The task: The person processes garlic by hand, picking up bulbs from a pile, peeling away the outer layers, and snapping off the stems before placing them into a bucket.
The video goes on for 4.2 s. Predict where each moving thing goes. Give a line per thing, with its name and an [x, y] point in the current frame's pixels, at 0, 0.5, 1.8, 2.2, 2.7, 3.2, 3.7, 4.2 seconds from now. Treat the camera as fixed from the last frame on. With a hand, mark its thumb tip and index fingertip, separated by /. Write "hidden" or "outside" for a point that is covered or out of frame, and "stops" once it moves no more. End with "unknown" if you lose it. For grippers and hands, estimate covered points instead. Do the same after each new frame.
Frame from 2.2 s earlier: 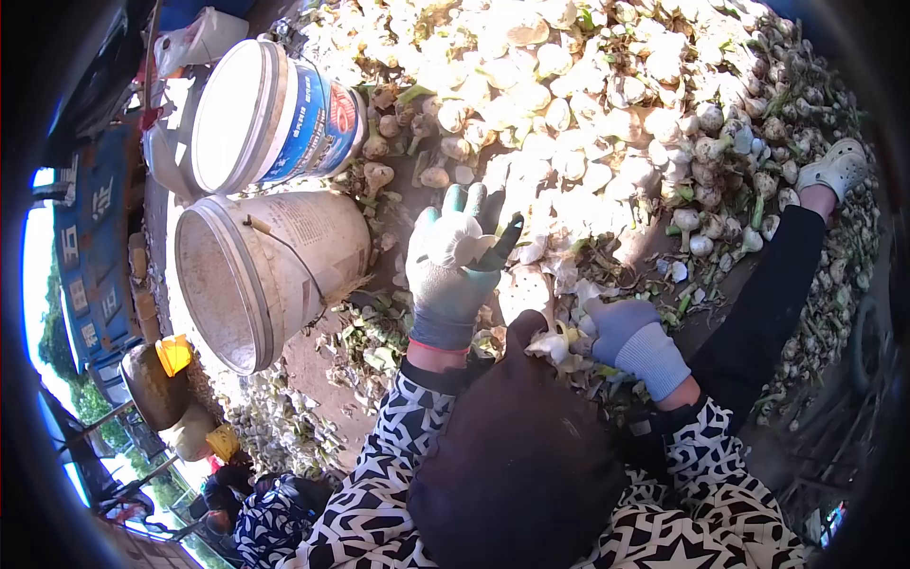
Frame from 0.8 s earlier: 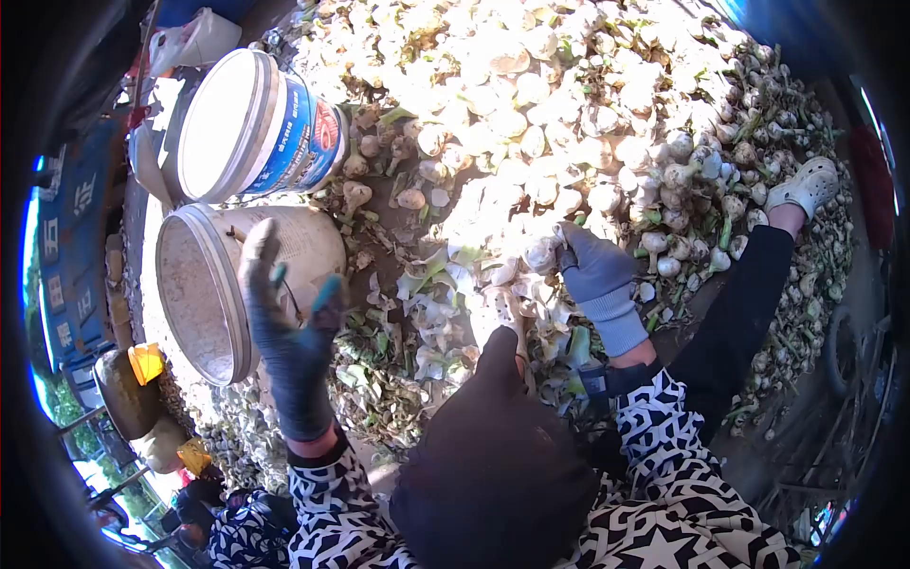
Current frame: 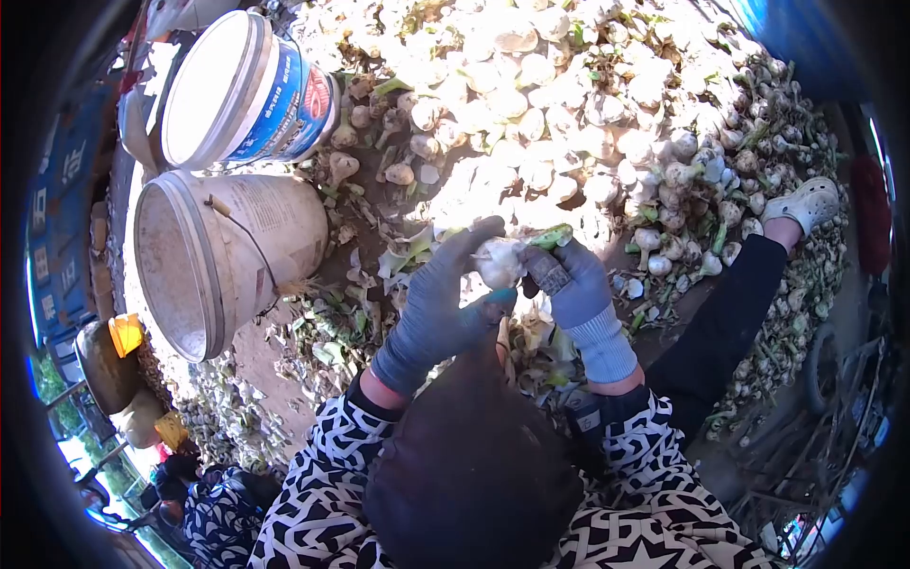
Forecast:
garlic bulb: [500, 262] [491, 287] hidden hidden hidden hidden hidden hidden
garlic bulb: [563, 188] [563, 188] [563, 188] [540, 242] [544, 245] [498, 263] [453, 225] [158, 273]
left hand: [506, 290]/[491, 224] [491, 262]/[489, 238] [511, 229]/[501, 197] [549, 274]/[546, 215] [523, 288]/[516, 232] [507, 275]/[509, 256] [417, 208]/[465, 190] [148, 277]/[140, 256]
right hand: [526, 252]/[519, 249] [510, 275]/[482, 271] [589, 220]/[599, 215] [570, 246]/[582, 225] [559, 250]/[550, 241] [560, 263]/[517, 269] [627, 435]/[605, 379] [637, 298]/[650, 293]

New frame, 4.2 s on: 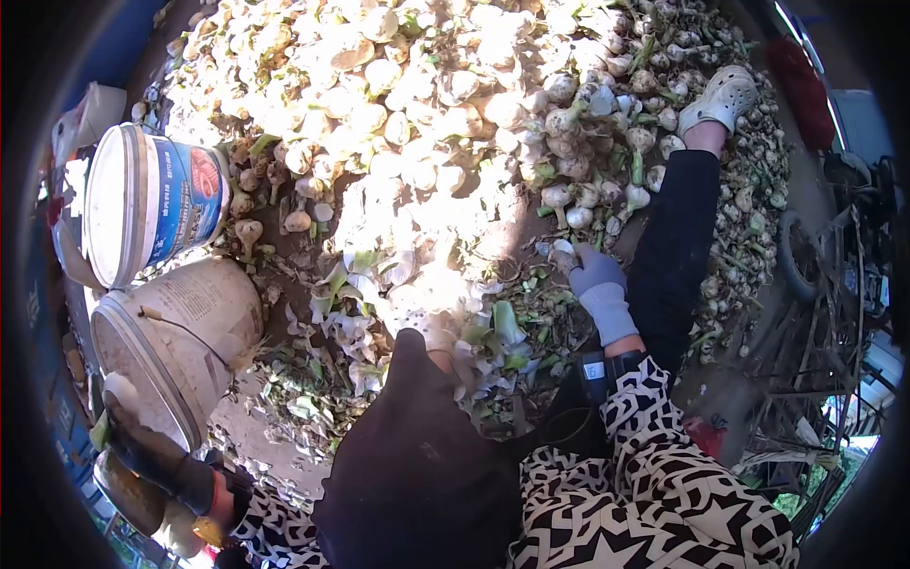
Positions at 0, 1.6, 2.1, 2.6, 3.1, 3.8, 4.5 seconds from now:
garlic bulb: [563, 252] [379, 288] [319, 281] [126, 387] hidden hidden hidden
garlic bulb: hidden hidden hidden hidden [406, 250] [375, 307] [379, 293]
left hand: [114, 397]/[103, 382] [366, 257]/[368, 243] [318, 253]/[339, 239] [114, 398]/[102, 371] [428, 283]/[384, 232] [372, 288]/[377, 264] [393, 307]/[352, 251]
right hand: [560, 260]/[575, 250] [422, 279]/[371, 274] [503, 335]/[434, 313] [514, 267]/[521, 239] [424, 234]/[416, 220] [394, 299]/[384, 303] [389, 276]/[391, 279]

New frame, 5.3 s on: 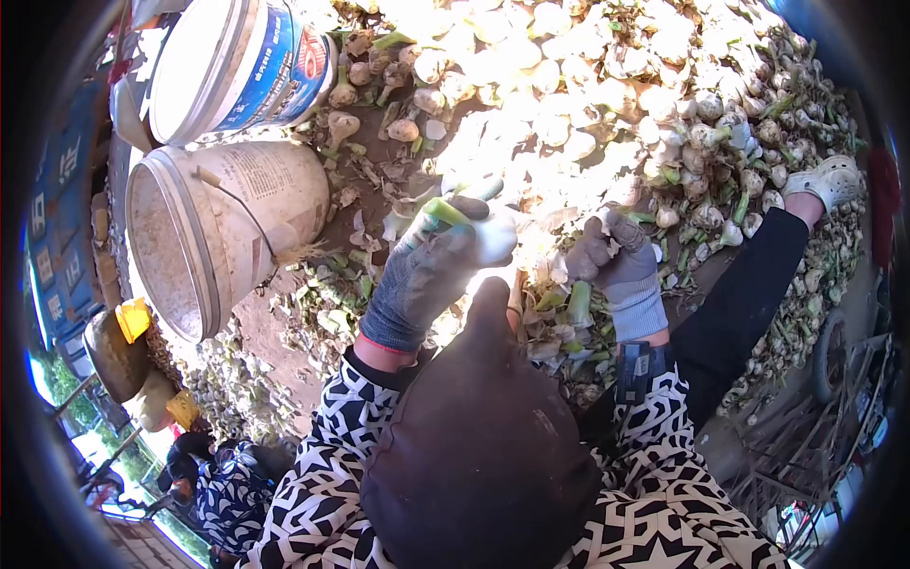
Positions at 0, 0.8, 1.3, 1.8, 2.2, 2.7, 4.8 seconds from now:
garlic bulb: [488, 239] [442, 256] [412, 226] [146, 282] hidden hidden hidden
left hand: [461, 231]/[481, 207] [410, 226]/[461, 192] [402, 205]/[427, 182] [144, 288]/[125, 273] [527, 207]/[523, 193] [505, 220]/[512, 217] [466, 240]/[474, 229]
right hand: [605, 231]/[584, 230] [528, 315]/[530, 301] [485, 295]/[486, 290] [591, 187]/[608, 168] [568, 199]/[584, 186] [569, 217]/[591, 194] [577, 250]/[534, 249]

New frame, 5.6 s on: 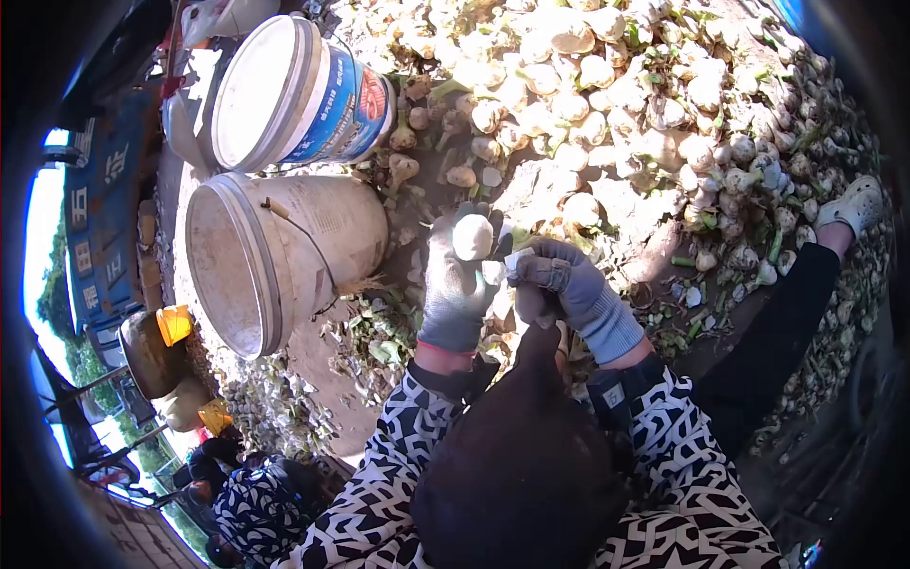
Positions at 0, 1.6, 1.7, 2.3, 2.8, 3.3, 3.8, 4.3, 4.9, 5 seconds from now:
garlic bulb: hidden [532, 257] [538, 268] [477, 241] hidden hidden hidden hidden hidden hidden
garlic bulb: hidden hidden hidden hidden hidden [547, 248] [555, 259] [555, 262] [530, 280] [512, 273]
left hand: [458, 226]/[472, 216] [511, 231]/[523, 223] [531, 253]/[536, 235] [445, 221]/[476, 204] [219, 276]/[182, 254] [560, 279]/[548, 220] [557, 282]/[542, 218] [539, 243]/[550, 237] [532, 261]/[555, 235] [491, 240]/[530, 212]
right hand: [525, 264]/[521, 277] [564, 263]/[541, 264] [552, 267]/[531, 270] [677, 404]/[622, 392] [560, 195]/[574, 188] [586, 225]/[551, 241] [575, 249]/[568, 253] [579, 263]/[560, 265] [610, 328]/[595, 328] [624, 349]/[602, 343]

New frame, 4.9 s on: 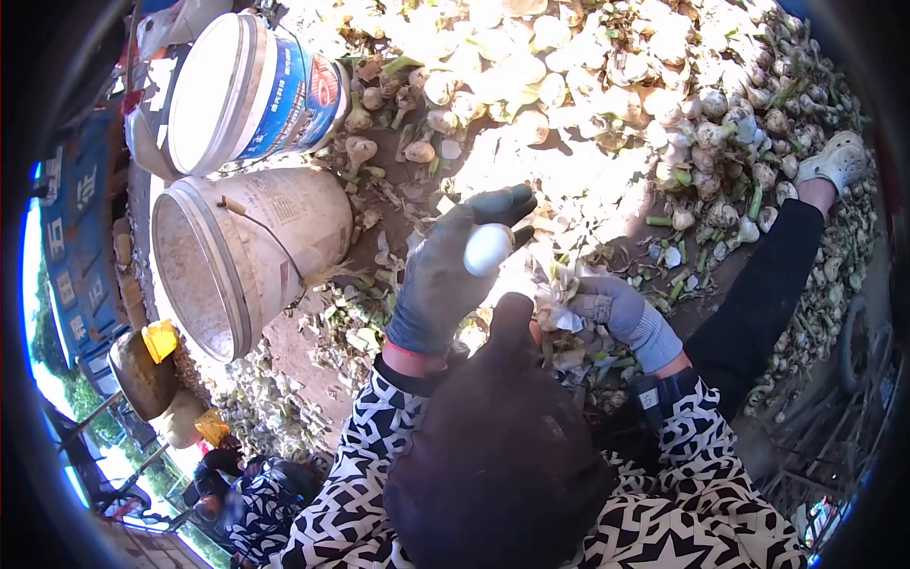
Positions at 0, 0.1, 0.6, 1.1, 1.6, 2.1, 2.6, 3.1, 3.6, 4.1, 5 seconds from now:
garlic bulb: [486, 249] [467, 243] [485, 262] [469, 271] [492, 268] [505, 245] [488, 263] [462, 221] [421, 218] [160, 107] hidden
left hand: [486, 228]/[511, 199] [440, 210]/[481, 177] [471, 224]/[516, 207] [486, 248]/[512, 209] [491, 229]/[484, 163] [510, 263]/[502, 214] [497, 242]/[493, 214] [436, 200]/[458, 180] [388, 190]/[427, 156] [245, 154]/[291, 111] [502, 237]/[487, 181]
right hand: [583, 294]/[568, 296] [599, 315]/[575, 311] [508, 276]/[519, 298] [531, 272]/[537, 298] [488, 256]/[499, 246] [531, 236]/[524, 243] [509, 252]/[483, 248] [559, 324]/[553, 303] [559, 312]/[557, 326] [541, 159]/[549, 142] [533, 230]/[522, 235]

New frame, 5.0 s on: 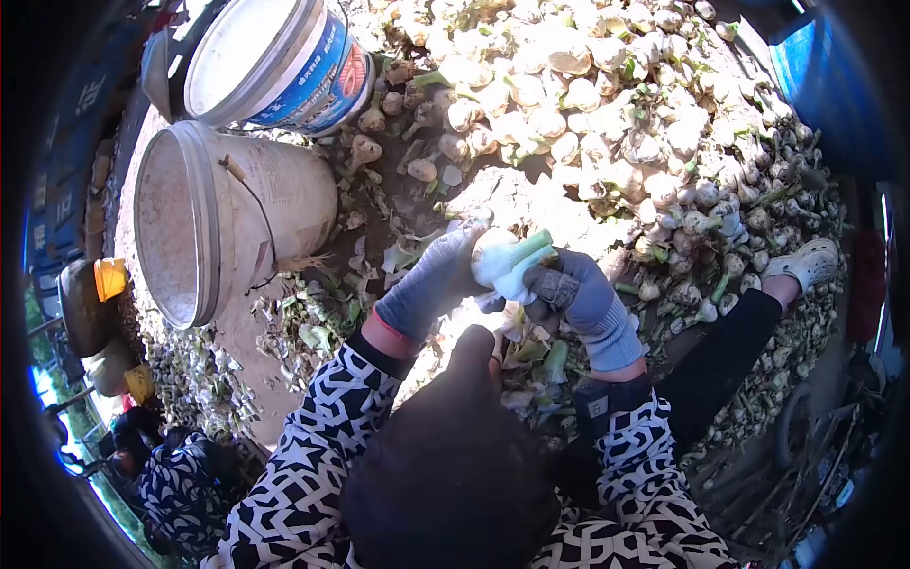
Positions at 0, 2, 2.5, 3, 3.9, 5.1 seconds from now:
garlic bulb: [498, 257] [175, 221] hidden hidden hidden hidden
garlic bulb: hidden hidden [599, 289] [547, 271] [511, 283] [478, 243]
left hand: [492, 274]/[493, 220] [181, 219]/[152, 196] [567, 309]/[573, 267] [547, 288]/[551, 239] [506, 259]/[517, 249] [475, 230]/[503, 207]
right hand: [530, 277]/[516, 279] [599, 329]/[611, 312] [601, 291]/[602, 280] [562, 261]/[557, 257] [526, 314]/[510, 295] [547, 390]/[551, 373]

